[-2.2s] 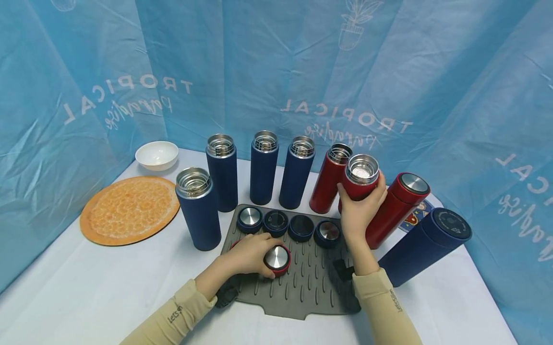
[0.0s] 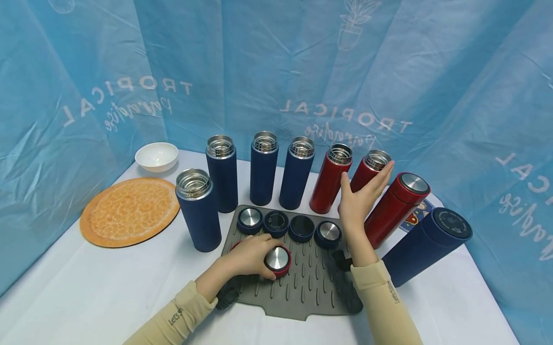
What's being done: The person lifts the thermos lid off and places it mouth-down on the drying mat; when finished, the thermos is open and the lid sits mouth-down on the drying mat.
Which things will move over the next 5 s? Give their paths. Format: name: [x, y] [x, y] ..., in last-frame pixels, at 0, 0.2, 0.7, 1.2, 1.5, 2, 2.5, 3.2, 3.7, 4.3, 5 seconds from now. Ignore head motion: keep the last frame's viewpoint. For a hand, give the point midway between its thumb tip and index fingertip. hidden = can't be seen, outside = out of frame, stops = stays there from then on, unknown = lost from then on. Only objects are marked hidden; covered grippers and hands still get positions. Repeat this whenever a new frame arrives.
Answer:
red thermos body: [388, 216] [388, 216] [388, 216] [387, 212] [384, 210] [358, 203] [347, 223] [329, 233] [329, 236] [332, 236] [327, 239]
red thermos lid with steel top: [411, 188] [411, 188] [411, 188] [411, 188] [406, 186] [357, 178] [297, 203] [273, 226] stops
left hand: [274, 260] [274, 261] [274, 261] [274, 261] [274, 261] [274, 261] [275, 247] [274, 225] [275, 225] [278, 215] [271, 209]
right hand: [363, 166] [367, 167] [399, 185] [395, 195] [391, 194] [353, 186] [308, 207] [284, 228] [285, 231] [285, 229] [279, 229]

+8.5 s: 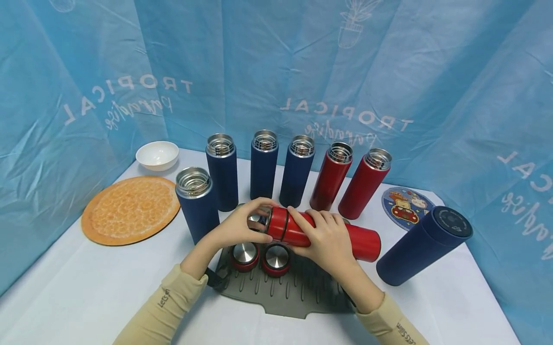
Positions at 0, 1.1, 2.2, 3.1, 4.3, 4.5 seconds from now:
red thermos body: [333, 236] [333, 237] [331, 236] [332, 228] [392, 207] [392, 207]
red thermos lid with steel top: [276, 223] [276, 224] [273, 224] [267, 217] [279, 229] [288, 234]
left hand: [270, 221] [273, 223] [271, 206] [266, 215] [276, 226] [285, 231]
right hand: [284, 227] [284, 227] [282, 228] [300, 213] [395, 190] [396, 191]

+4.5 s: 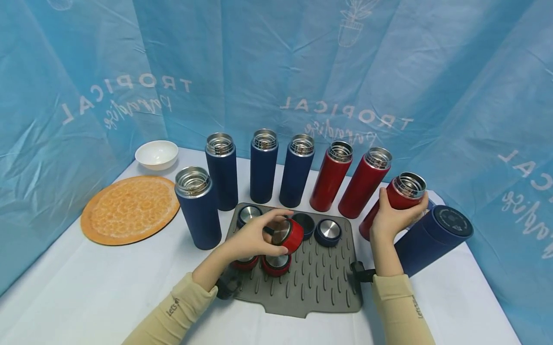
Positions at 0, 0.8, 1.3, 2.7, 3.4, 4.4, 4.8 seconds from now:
red thermos lid with steel top: [288, 234] [310, 263] stops
navy blue thermos body: [420, 248] [420, 248] [420, 248] [413, 251] [405, 248] [350, 242] [344, 241]
navy blue thermos lid with black top: [450, 225] [450, 225] [450, 225] [449, 226] [419, 217] [293, 233] [286, 232]
left hand: [285, 230] [309, 262] [308, 264] [307, 265] [310, 259] [290, 232] [284, 232]
right hand: [397, 190] [387, 185] [402, 179] [408, 242] [390, 236] [315, 237] [310, 237]

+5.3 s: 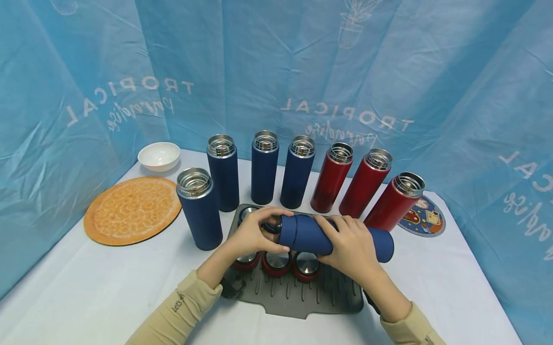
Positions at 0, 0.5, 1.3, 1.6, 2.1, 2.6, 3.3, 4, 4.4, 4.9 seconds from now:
left hand: [284, 230] [286, 224] [284, 220] [282, 222] [284, 231] [281, 221] [283, 233] [282, 220] [283, 218] [279, 228]

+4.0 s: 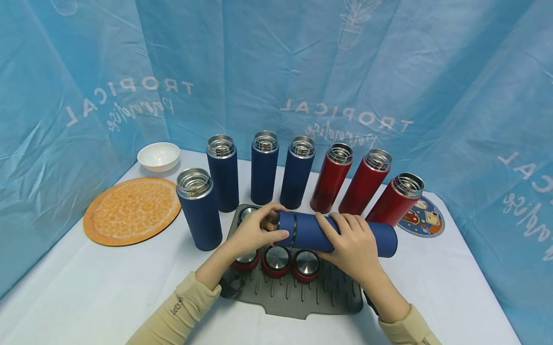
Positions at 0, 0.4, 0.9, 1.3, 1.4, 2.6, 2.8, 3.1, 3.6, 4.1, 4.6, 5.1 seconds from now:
navy blue thermos body: [346, 236] [344, 235] [344, 238] [345, 238] [345, 238] [348, 220] [381, 227] [405, 237] [410, 244] [412, 245] [412, 246] hidden
navy blue thermos lid with black top: [285, 228] [283, 228] [284, 229] [284, 227] [284, 227] [279, 221] [280, 222] [283, 225] [283, 228] [312, 241] [349, 280] hidden
left hand: [282, 220] [282, 219] [279, 228] [278, 221] [279, 220] [273, 211] [274, 213] [278, 215] [279, 217] [310, 236] [344, 279] unknown
right hand: [309, 234] [306, 233] [304, 235] [305, 235] [304, 235] [341, 221] [371, 218] [401, 225] [407, 230] [405, 232] [404, 233] unknown

